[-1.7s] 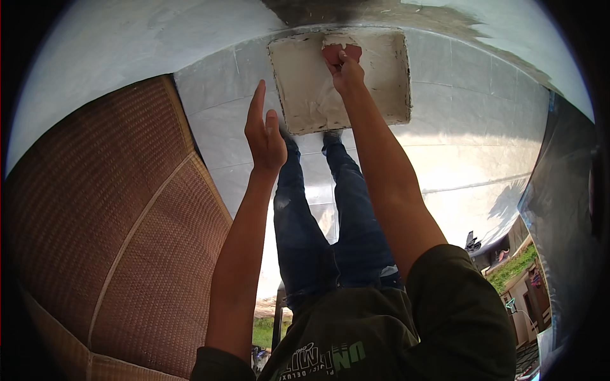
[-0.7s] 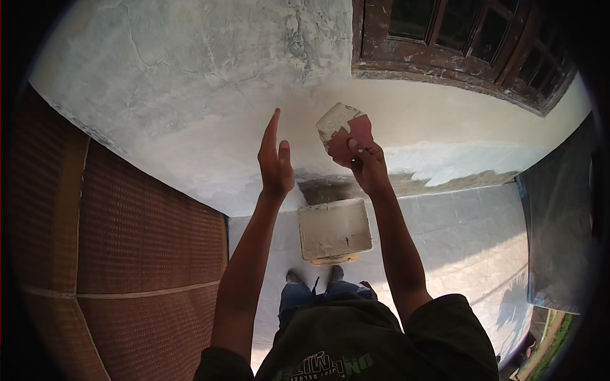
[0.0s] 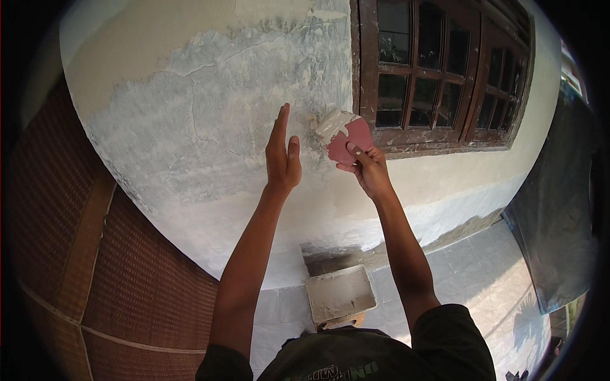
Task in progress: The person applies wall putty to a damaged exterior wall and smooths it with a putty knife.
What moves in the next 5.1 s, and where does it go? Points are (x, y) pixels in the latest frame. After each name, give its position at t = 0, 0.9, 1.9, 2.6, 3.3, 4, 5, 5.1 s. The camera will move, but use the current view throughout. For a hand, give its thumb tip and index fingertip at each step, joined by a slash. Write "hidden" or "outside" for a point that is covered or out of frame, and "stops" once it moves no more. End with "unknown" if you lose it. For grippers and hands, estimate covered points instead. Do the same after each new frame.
red plastic putty scraper: (345, 136) (344, 1) (320, 15) (309, 30) outside (306, 57) (307, 43) (320, 1)
left hand: (295, 135)/(286, 106) (293, 47)/(280, 23) (290, 50)/(275, 24) (274, 53)/(263, 26) (274, 51)/(263, 26) unknown
right hand: (350, 144)/(343, 139) (352, 16)/(350, 5) (332, 30)/(325, 15) (323, 44)/(314, 27) (319, 11)/outside (320, 71)/(311, 52) (318, 61)/(310, 41) (331, 20)/(325, 1)

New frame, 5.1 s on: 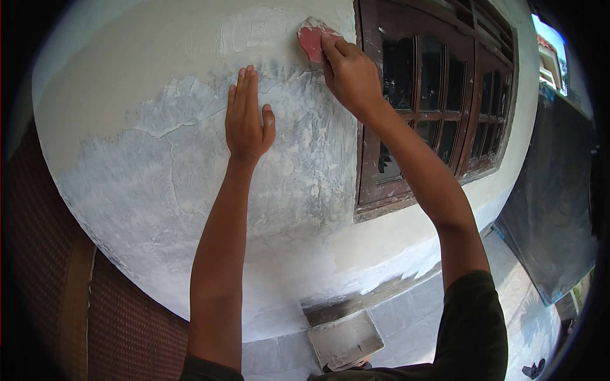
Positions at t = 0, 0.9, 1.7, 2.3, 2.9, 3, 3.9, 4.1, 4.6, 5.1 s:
red plastic putty scraper: (317, 40) (287, 66) (271, 93) (287, 86) (318, 31) (317, 32) (314, 25) (277, 90) (289, 101) (293, 112)
right hand: (330, 64)/(323, 40) (299, 89)/(295, 63) (287, 112)/(280, 91) (302, 109)/(295, 85) (328, 53)/(323, 31) (329, 51)/(325, 31) (322, 51)/(320, 30) (295, 112)/(285, 88) (307, 118)/(298, 92) (308, 133)/(300, 104)

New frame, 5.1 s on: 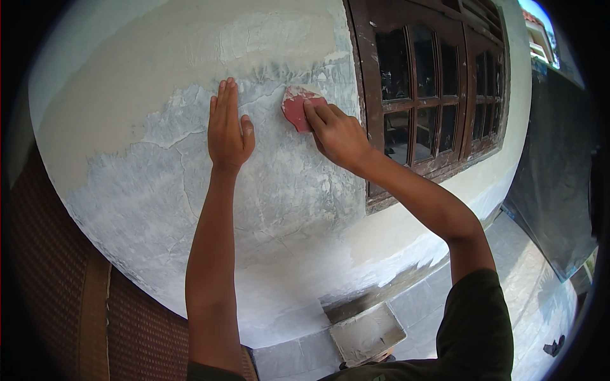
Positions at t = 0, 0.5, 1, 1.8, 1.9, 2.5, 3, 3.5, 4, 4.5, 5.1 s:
red plastic putty scraper: (302, 108) (294, 100) (288, 93) (294, 63) (278, 102) (297, 41) (323, 23) (311, 19) (297, 22) (314, 25) (314, 76)
right hand: (319, 127)/(309, 99) (313, 115)/(303, 91) (305, 109)/(297, 89) (308, 83)/(300, 63) (297, 116)/(285, 96) (314, 62)/(307, 43) (336, 46)/(332, 30) (324, 38)/(319, 23) (312, 41)/(309, 27) (325, 40)/(320, 22) (327, 97)/(318, 77)

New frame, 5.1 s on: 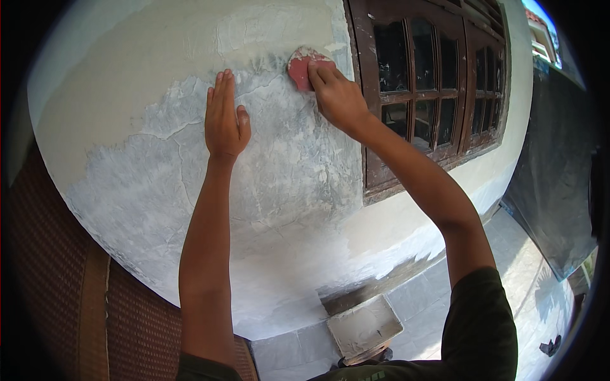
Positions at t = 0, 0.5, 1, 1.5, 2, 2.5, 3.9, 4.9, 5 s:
red plastic putty scraper: (309, 69) (348, 195) (376, 267) (378, 300) (374, 338) (372, 353) (369, 349) (362, 348) (360, 351)
left hand: (238, 105)/(231, 73) (265, 146)/(248, 114) (337, 266)/(319, 247) (350, 307)/(336, 296) (343, 328)/(333, 320) (341, 342)/(331, 336) (340, 343)/(331, 339) (339, 350)/(330, 344) (337, 352)/(327, 345)
right hand: (322, 89)/(313, 70) (356, 200)/(347, 200) (383, 268)/(375, 269) (383, 301)/(377, 302) (381, 338)/(375, 338) (378, 357)/(373, 358) (374, 346)/(374, 347) (367, 344)/(359, 348) (364, 348)/(360, 349)

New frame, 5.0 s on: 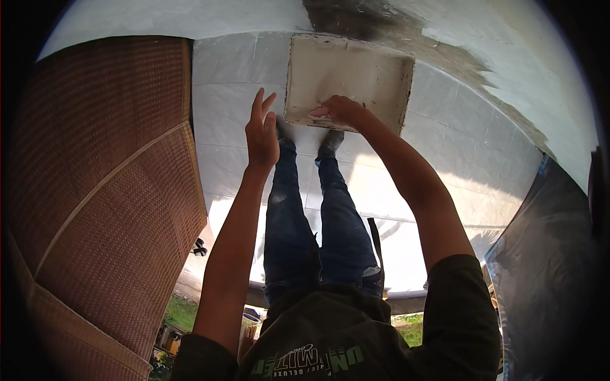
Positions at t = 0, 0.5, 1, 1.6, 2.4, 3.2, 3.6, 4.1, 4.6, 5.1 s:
red plastic putty scraper: (320, 113) (339, 107) (377, 83) (452, 85) hidden hidden hidden hidden hidden hidden
left hand: (270, 114)/(262, 88) (258, 110)/(251, 89) (254, 68)/(237, 25) unknown
right hand: (328, 114)/(322, 111) (345, 111)/(342, 107) (393, 90)/(374, 76) (477, 103)/(451, 72) unknown

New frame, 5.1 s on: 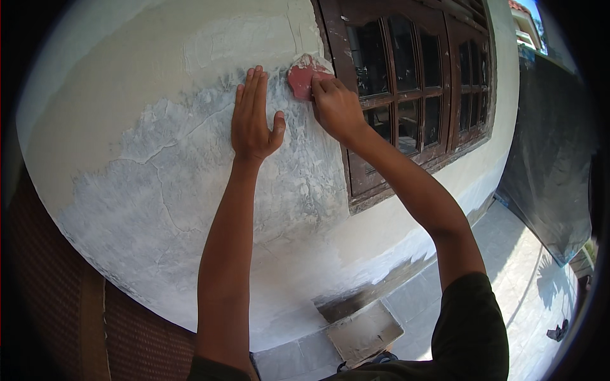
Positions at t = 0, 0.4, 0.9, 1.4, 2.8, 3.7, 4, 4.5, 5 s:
red plastic putty scraper: (309, 77) (308, 65) (294, 92) (291, 103) (315, 83) (298, 19) (295, 69) (297, 74) (299, 98)
right hand: (317, 95)/(316, 79) (315, 87)/(314, 75) (310, 105)/(310, 99) (309, 115)/(298, 94) (331, 103)/(325, 89) (318, 31)/(311, 21) (318, 85)/(305, 65) (320, 89)/(311, 76) (319, 114)/(308, 96)

